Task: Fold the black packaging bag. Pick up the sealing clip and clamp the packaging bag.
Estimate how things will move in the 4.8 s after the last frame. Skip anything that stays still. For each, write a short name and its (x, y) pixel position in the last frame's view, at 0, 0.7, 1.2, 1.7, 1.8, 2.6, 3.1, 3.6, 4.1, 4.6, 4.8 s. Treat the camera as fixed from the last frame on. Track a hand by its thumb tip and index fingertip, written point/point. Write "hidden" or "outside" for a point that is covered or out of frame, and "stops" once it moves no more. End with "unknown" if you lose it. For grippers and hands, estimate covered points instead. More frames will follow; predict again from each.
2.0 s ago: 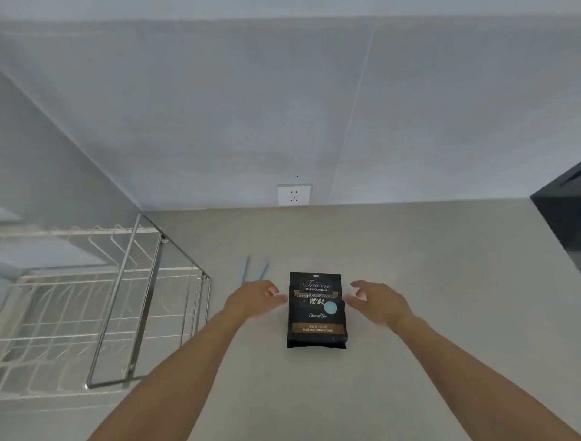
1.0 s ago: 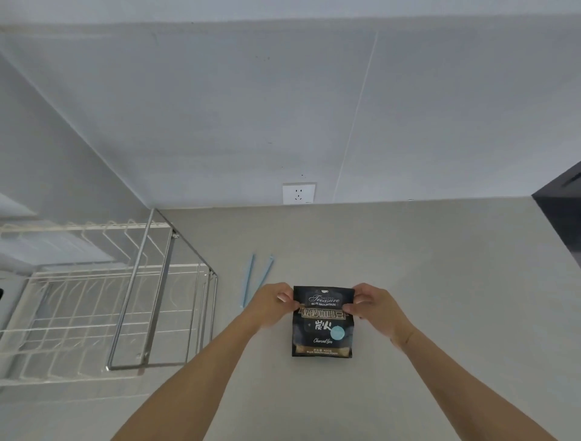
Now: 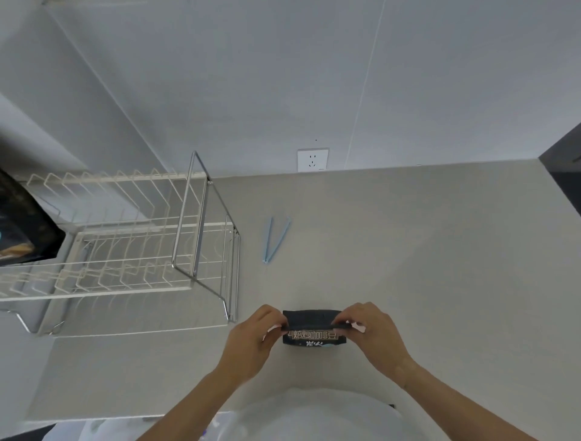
light blue sealing clip: (274, 240) (274, 240) (276, 240) (285, 243) (285, 252) (291, 320) (308, 321) (319, 320) stops
left hand: (281, 329)/(283, 327) (274, 307)/(285, 296) (279, 256)/(270, 245) (274, 259)/(274, 257) (271, 274)/(271, 271) (262, 334)/(264, 331) (285, 330)/(284, 316) (298, 329)/(297, 306) (307, 329)/(308, 303) (305, 329)/(307, 312) (299, 325)/(304, 308)
right hand: (337, 330)/(334, 327) (334, 329)/(328, 325) (334, 327)/(330, 321) (335, 326)/(330, 320) (335, 327)/(330, 321) (342, 328)/(335, 321) (343, 325)/(335, 320) (343, 319)/(335, 314) (341, 340)/(341, 302) (343, 331)/(343, 307) (341, 331)/(340, 305)

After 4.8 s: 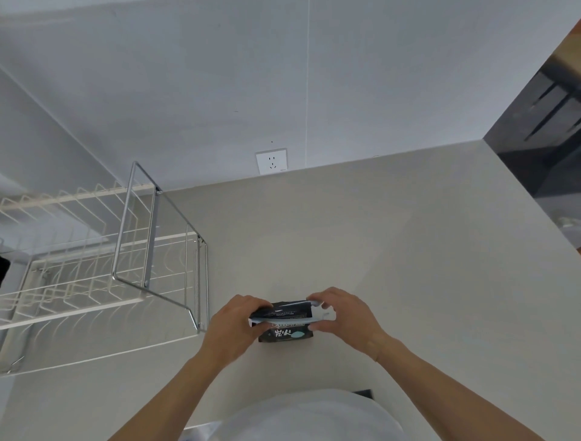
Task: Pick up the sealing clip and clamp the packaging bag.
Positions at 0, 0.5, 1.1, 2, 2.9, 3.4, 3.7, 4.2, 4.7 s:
small black coffee bag: (287, 322) (288, 323) (303, 324) (306, 327) (272, 327) (273, 322) (284, 315) (303, 316) (304, 313)
light blue sealing clip: (289, 318) (291, 315) (310, 312) (315, 309) hidden hidden (282, 310) hidden hidden
left hand: (268, 324)/(271, 306) (275, 323)/(276, 305) (310, 312)/(307, 302) (314, 310)/(311, 302) (259, 315)/(259, 308) (263, 311)/(260, 308) (265, 309)/(264, 304) (312, 293)/(308, 288) (304, 293)/(305, 296)
right hand: (309, 324)/(307, 299) (307, 317)/(307, 303) (312, 314)/(315, 302) (312, 314)/(320, 308) (259, 312)/(262, 308) (262, 310)/(262, 311) (300, 306)/(297, 296) (306, 302)/(309, 292) (305, 305)/(311, 299)

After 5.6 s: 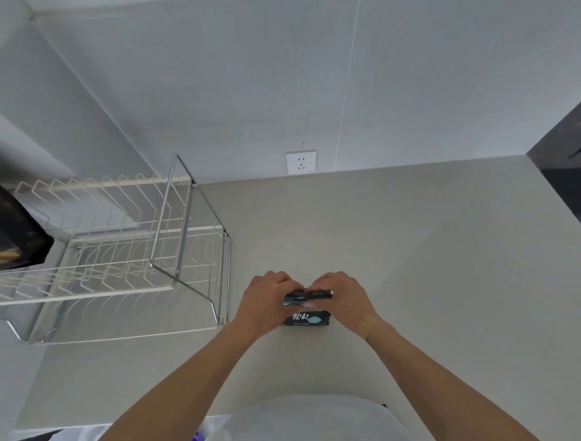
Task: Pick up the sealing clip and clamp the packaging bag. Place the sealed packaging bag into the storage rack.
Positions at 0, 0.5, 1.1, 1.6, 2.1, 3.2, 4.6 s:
small black coffee bag: (308, 311) (307, 309) (303, 314) (273, 314) (75, 233) (33, 237) (70, 226)
light blue sealing clip: (299, 301) (307, 301) (303, 310) (274, 301) (64, 206) (29, 222) (74, 204)
left hand: (303, 304)/(302, 289) (305, 296)/(298, 290) (281, 310)/(281, 305) (241, 295)/(238, 292) outside/(12, 172) outside (65, 232)/(44, 186)
right hand: (307, 301)/(304, 295) (312, 293)/(310, 292) (324, 304)/(325, 300) (306, 279)/(306, 279) (109, 157)/(125, 170) (54, 202)/(62, 203) (74, 207)/(104, 196)

